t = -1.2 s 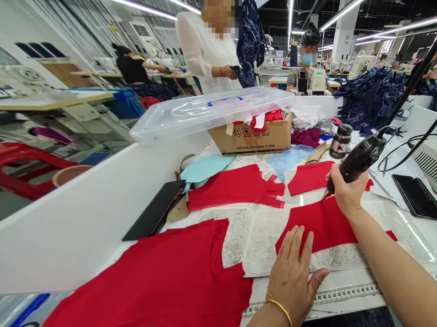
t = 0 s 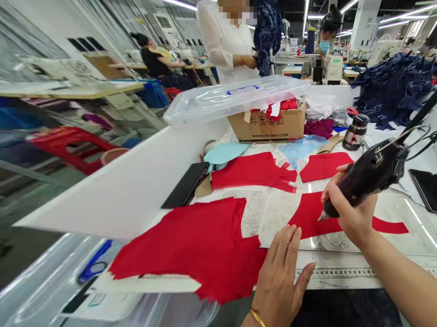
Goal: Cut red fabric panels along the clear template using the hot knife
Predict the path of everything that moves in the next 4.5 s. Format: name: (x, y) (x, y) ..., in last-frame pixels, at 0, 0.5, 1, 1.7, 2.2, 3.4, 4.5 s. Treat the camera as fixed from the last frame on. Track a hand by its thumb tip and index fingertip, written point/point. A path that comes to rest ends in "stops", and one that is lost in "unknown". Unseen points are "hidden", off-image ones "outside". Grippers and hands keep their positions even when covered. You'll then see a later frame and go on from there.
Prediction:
black hot knife: (365, 177) (349, 190) (377, 187) (394, 186) (385, 187) (425, 182) outside
left hand: (310, 261)/(303, 229) (303, 262)/(297, 233) (304, 261)/(300, 232) (342, 252)/(337, 212) (340, 251)/(339, 212) (378, 257)/(376, 218) (368, 249)/(369, 213)
right hand: (325, 181)/(334, 176) (303, 202)/(313, 208) (329, 196)/(340, 191) (356, 191)/(366, 186) (354, 191)/(365, 185) (392, 188)/(403, 181) (421, 188)/(433, 184)

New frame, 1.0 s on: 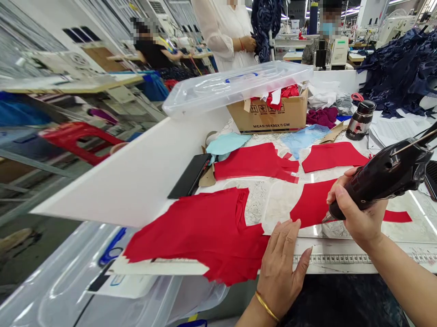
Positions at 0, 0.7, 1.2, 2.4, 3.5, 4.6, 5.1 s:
black hot knife: (382, 175) (397, 175) (387, 177) (428, 171) outside hidden (353, 154)
red fabric panel: (317, 203) (317, 203) (317, 203) (317, 203) (317, 203) (331, 201) (307, 212)
left hand: (307, 247)/(302, 220) (344, 240)/(340, 201) (342, 239)/(342, 202) (381, 245)/(380, 208) (370, 238)/(373, 202) (307, 208)/(293, 209) (276, 204)/(267, 203)
right hand: (332, 184)/(343, 179) (360, 180)/(371, 174) (358, 179)/(370, 174) (399, 176)/(411, 169) (431, 176)/outside unknown

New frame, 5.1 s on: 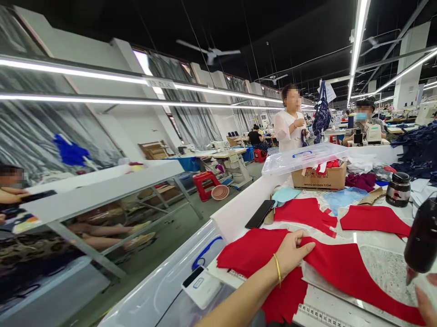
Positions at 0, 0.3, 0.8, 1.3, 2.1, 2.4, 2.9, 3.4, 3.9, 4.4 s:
red fabric panel: (345, 268) (332, 267) (292, 228) (271, 261) (254, 250) stops
red fabric panel: (372, 219) (372, 219) (372, 219) (372, 219) (372, 219) (372, 219) (372, 219) (372, 219) (365, 223) (381, 295)
left hand: (320, 242)/(311, 245) (307, 241)/(299, 246) (271, 214)/(268, 216) (238, 246)/(235, 246) (289, 241)/(294, 240) (329, 240)/(334, 238) (338, 228)/(341, 229) (341, 226)/(337, 227) (354, 241)/(354, 248) (344, 247)/(327, 245)

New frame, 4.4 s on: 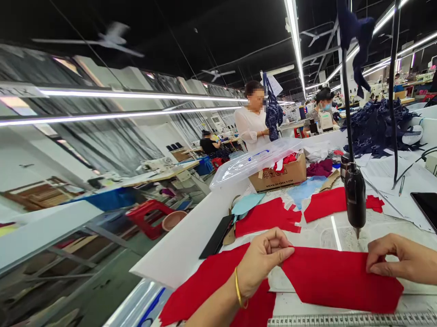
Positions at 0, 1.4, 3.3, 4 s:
red fabric panel: (338, 278) (329, 263) (324, 257) (324, 257)
left hand: (298, 248)/(284, 249) (293, 238)/(292, 237) (284, 228)/(287, 230) (278, 233)/(278, 226)
right hand: (364, 265)/(367, 276) (382, 222)/(376, 221) (327, 249)/(321, 252) (285, 225)/(283, 232)

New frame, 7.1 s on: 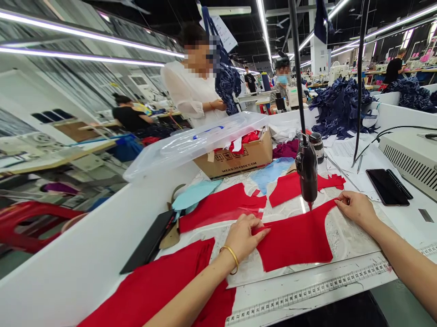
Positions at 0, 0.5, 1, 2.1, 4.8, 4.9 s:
black hot knife: (307, 173) (307, 173) (349, 152) (356, 153) (343, 214) (325, 220)
sheer red mesh panel: (298, 239) (287, 234) stops
left hand: (267, 228)/(260, 234) (314, 253)/(315, 226) (342, 240)/(333, 212) (342, 237)/(332, 210) (275, 269)/(288, 241) (264, 270)/(279, 243)
right hand: (337, 200)/(338, 203) (292, 203)/(305, 170) (333, 167)/(342, 166) (335, 164)/(349, 163) (316, 220)/(329, 208) (302, 226)/(316, 211)

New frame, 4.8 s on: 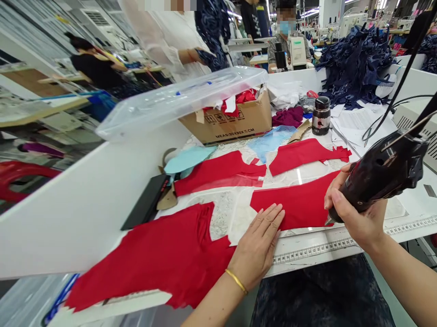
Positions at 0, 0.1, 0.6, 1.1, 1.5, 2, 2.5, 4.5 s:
black hot knife: (378, 175) (358, 179) (296, 184) (289, 184) (305, 186) (324, 186) (344, 188) hidden
left hand: (276, 231)/(289, 208) (265, 231)/(281, 208) (259, 234)/(274, 208) (258, 236)/(273, 208) (257, 234)/(273, 211) (256, 233)/(273, 209) (256, 232)/(273, 208) (261, 250)/(275, 223)
right hand: (328, 186)/(342, 175) (310, 191)/(327, 177) (254, 203)/(271, 183) (245, 204)/(262, 192) (265, 199)/(276, 191) (290, 194)/(299, 181) (311, 190)/(326, 175) unknown

